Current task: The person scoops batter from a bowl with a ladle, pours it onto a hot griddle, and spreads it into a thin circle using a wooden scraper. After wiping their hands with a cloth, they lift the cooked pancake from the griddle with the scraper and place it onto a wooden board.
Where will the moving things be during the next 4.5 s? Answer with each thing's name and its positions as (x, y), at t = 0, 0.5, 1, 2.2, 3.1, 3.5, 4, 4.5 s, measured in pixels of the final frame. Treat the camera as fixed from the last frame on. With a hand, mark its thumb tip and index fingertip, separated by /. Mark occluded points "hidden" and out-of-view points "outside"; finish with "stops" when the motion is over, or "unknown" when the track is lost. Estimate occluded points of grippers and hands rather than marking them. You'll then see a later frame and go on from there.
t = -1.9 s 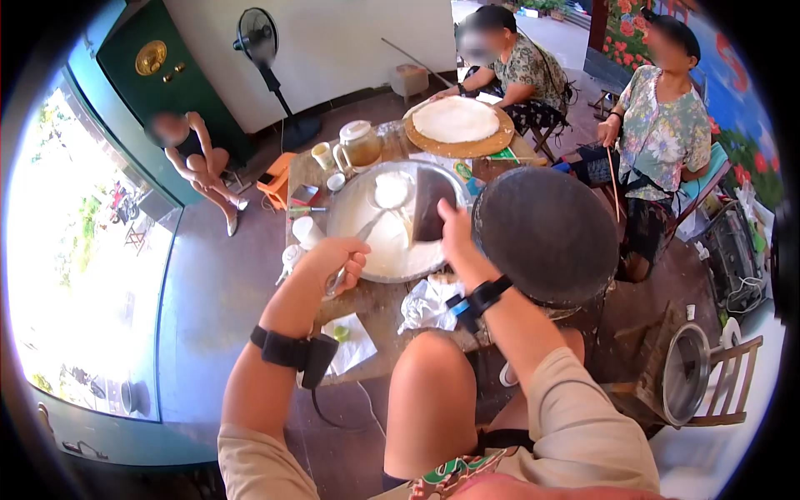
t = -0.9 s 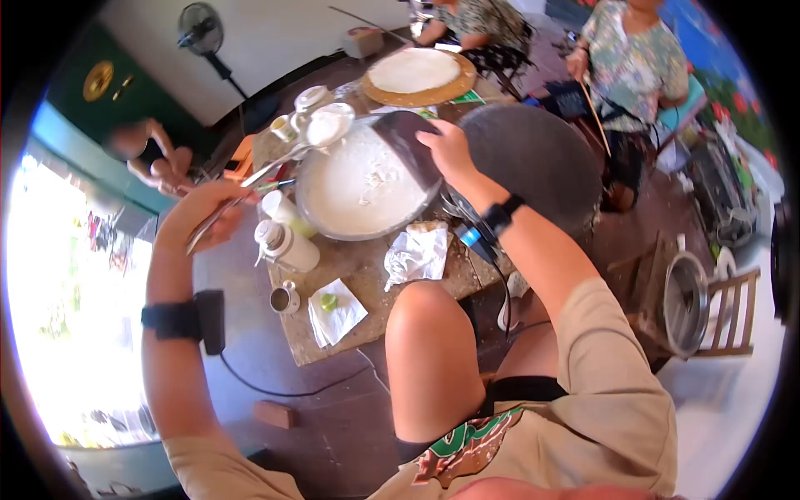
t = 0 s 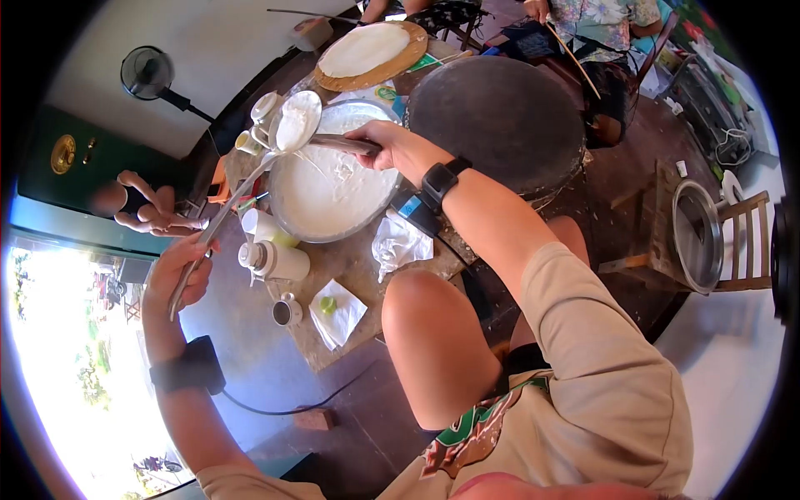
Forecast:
long metal ladle: (256, 175) (259, 184) (236, 199) (215, 200) (226, 207) (212, 204) (215, 212) (233, 224)
dark wooden scraper: (344, 144) (349, 165) (363, 147) (344, 151) (334, 154) (356, 171) (309, 180) (305, 157)
left hand: (200, 244)/(213, 248) (224, 236)/(236, 241) (223, 219)/(231, 230) (211, 215)/(225, 220) (212, 232)/(233, 233) (206, 225)/(224, 227) (214, 218)/(227, 225) (237, 236)/(241, 242)
right hand: (345, 133)/(342, 140) (354, 150)/(355, 153) (371, 144)/(374, 125) (357, 150)/(353, 133) (336, 141)/(328, 143) (356, 157)/(357, 155) (336, 178)/(322, 176) (330, 154)/(318, 142)

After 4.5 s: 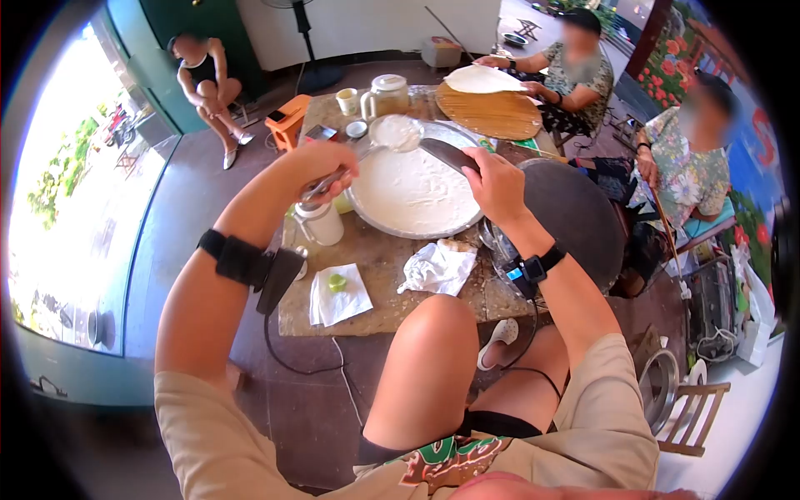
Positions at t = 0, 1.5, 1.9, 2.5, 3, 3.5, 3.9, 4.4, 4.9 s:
long metal ladle: (360, 156) (393, 215) (392, 213) (400, 204) (404, 196) (444, 172) (620, 161) (622, 266) (614, 261)
dark wooden scraper: (449, 155) (493, 172) (485, 181) (485, 205) (574, 250) (674, 355) (681, 325) (604, 313) (602, 303)
left hand: (355, 168)/(353, 176) (381, 233)/(385, 241) (382, 232)/(384, 241) (390, 220)/(394, 224) (376, 213)/(385, 221) (400, 180)/(409, 199) (595, 143)/(594, 167) (596, 279)/(593, 278) (581, 276)/(579, 278)
right hand: (468, 169)/(469, 153) (510, 171)/(516, 154) (500, 178)/(505, 163) (498, 206)/(505, 190) (590, 254)/(591, 238) (678, 363)/(672, 360) (685, 329)/(681, 322) (608, 320)/(612, 316) (605, 308)/(604, 312)

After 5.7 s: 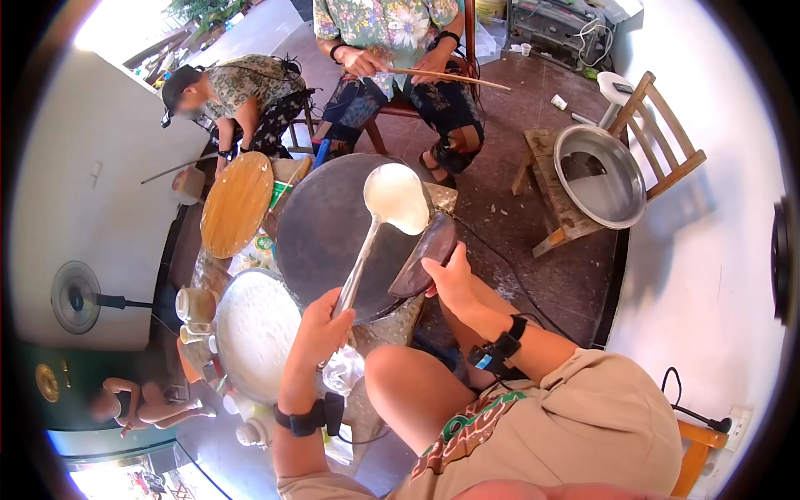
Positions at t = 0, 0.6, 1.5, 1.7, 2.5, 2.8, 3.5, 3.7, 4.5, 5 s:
long metal ladle: (366, 247) (352, 222) (331, 203) (328, 199) (312, 201) (301, 209) (283, 229) (280, 238) (265, 259) (258, 284)
dark wooden scraper: (424, 256) (406, 227) (395, 197) (386, 189) (363, 182) (360, 175) (325, 205) (350, 174) (330, 189) (318, 187)
left hand: (352, 312)/(351, 312) (337, 279)/(337, 283) (328, 248)/(327, 253) (327, 245)/(326, 251) (320, 245)/(322, 242) (313, 252)/(316, 251) (300, 269)/(300, 268) (297, 276)/(295, 274) (286, 300)/(282, 297) (279, 330)/(273, 327)
right hand: (426, 258)/(443, 253) (407, 230)/(424, 223) (396, 193)/(416, 184) (384, 181)/(406, 169) (364, 176)/(388, 159) (368, 169)/(391, 155) (329, 192)/(339, 170) (352, 167)/(364, 147) (329, 177)/(330, 157) (316, 173)/(312, 157)

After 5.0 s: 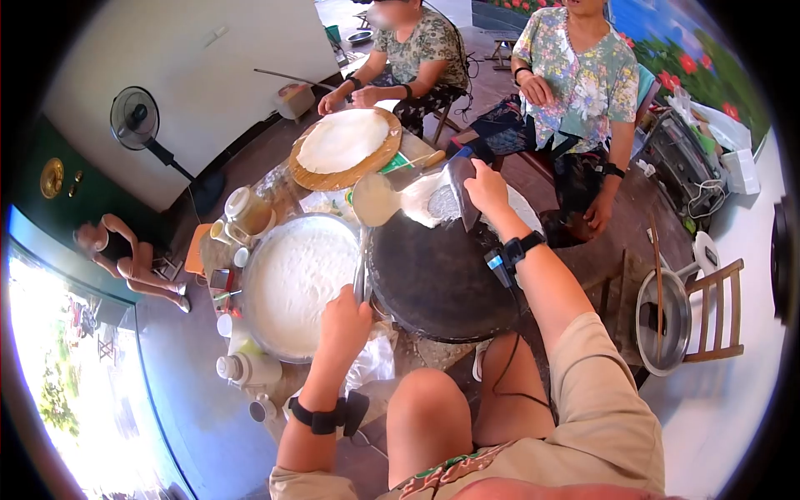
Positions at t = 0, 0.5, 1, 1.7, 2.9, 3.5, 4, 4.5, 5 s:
long metal ladle: (365, 244) (373, 315) (389, 348) (267, 331) (299, 349) stops
dark wooden scraper: (464, 191) (432, 188) (417, 199) (398, 244) (384, 237) (376, 250) (383, 263) (391, 271) (407, 284)
left hand: (361, 303)/(352, 295) (337, 377)/(351, 368) (322, 439)/(339, 418) (275, 381)/(279, 371) (397, 449)/(408, 440) (403, 439)/(427, 441) (402, 442)/(426, 440) (399, 444)/(424, 439) (405, 446)/(429, 440)
right hand: (472, 178)/(475, 161) (443, 178)/(435, 163) (429, 197)/(415, 178) (424, 240)/(408, 231) (407, 232)/(398, 228) (398, 238)/(390, 237) (410, 249)/(397, 250) (417, 254)/(406, 255) (428, 265)/(421, 266)

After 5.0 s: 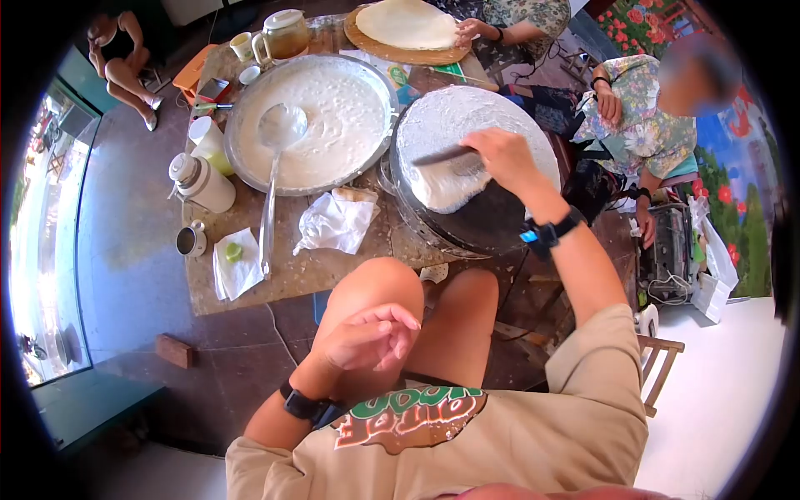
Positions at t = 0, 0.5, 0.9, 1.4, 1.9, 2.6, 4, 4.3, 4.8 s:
dark wooden scraper: (446, 155) (457, 169) (496, 190) (506, 195) (517, 197) (513, 204) (560, 220) (555, 207) (543, 172)
right hand: (479, 148)/(471, 145) (490, 161)/(480, 155) (524, 176)/(515, 173) (528, 183)/(523, 180) (534, 185)/(530, 183) (522, 195)/(523, 198) (571, 226)/(578, 221) (543, 214)/(555, 217) (545, 147)/(555, 147)

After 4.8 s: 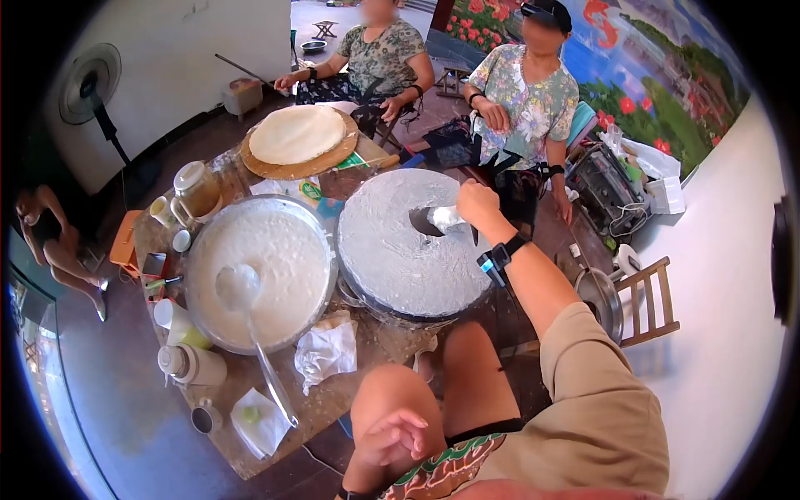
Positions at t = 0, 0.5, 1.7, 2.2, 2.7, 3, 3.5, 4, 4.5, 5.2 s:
dark wooden scraper: (472, 219) (418, 186) (463, 212) (370, 233) (366, 226) (435, 219) (284, 249) (440, 250) (478, 308) (528, 268)
left hand: (394, 429)/(418, 424) (386, 431)/(419, 423) (404, 432)/(431, 420) (387, 439)/(413, 429) (383, 443)/(411, 435) (384, 447)/(412, 438) (376, 452)/(402, 444) (382, 457)/(407, 444) (396, 452)/(416, 437) (405, 443)/(425, 427)
right hand: (464, 197)/(471, 191) (428, 197)/(430, 187) (479, 226)/(479, 219) (359, 202)/(366, 197) (392, 218)/(384, 217) (435, 211)/(433, 203) (280, 239)/(285, 233) (469, 260)/(464, 249) (488, 316)/(492, 306) (539, 267)/(536, 267)

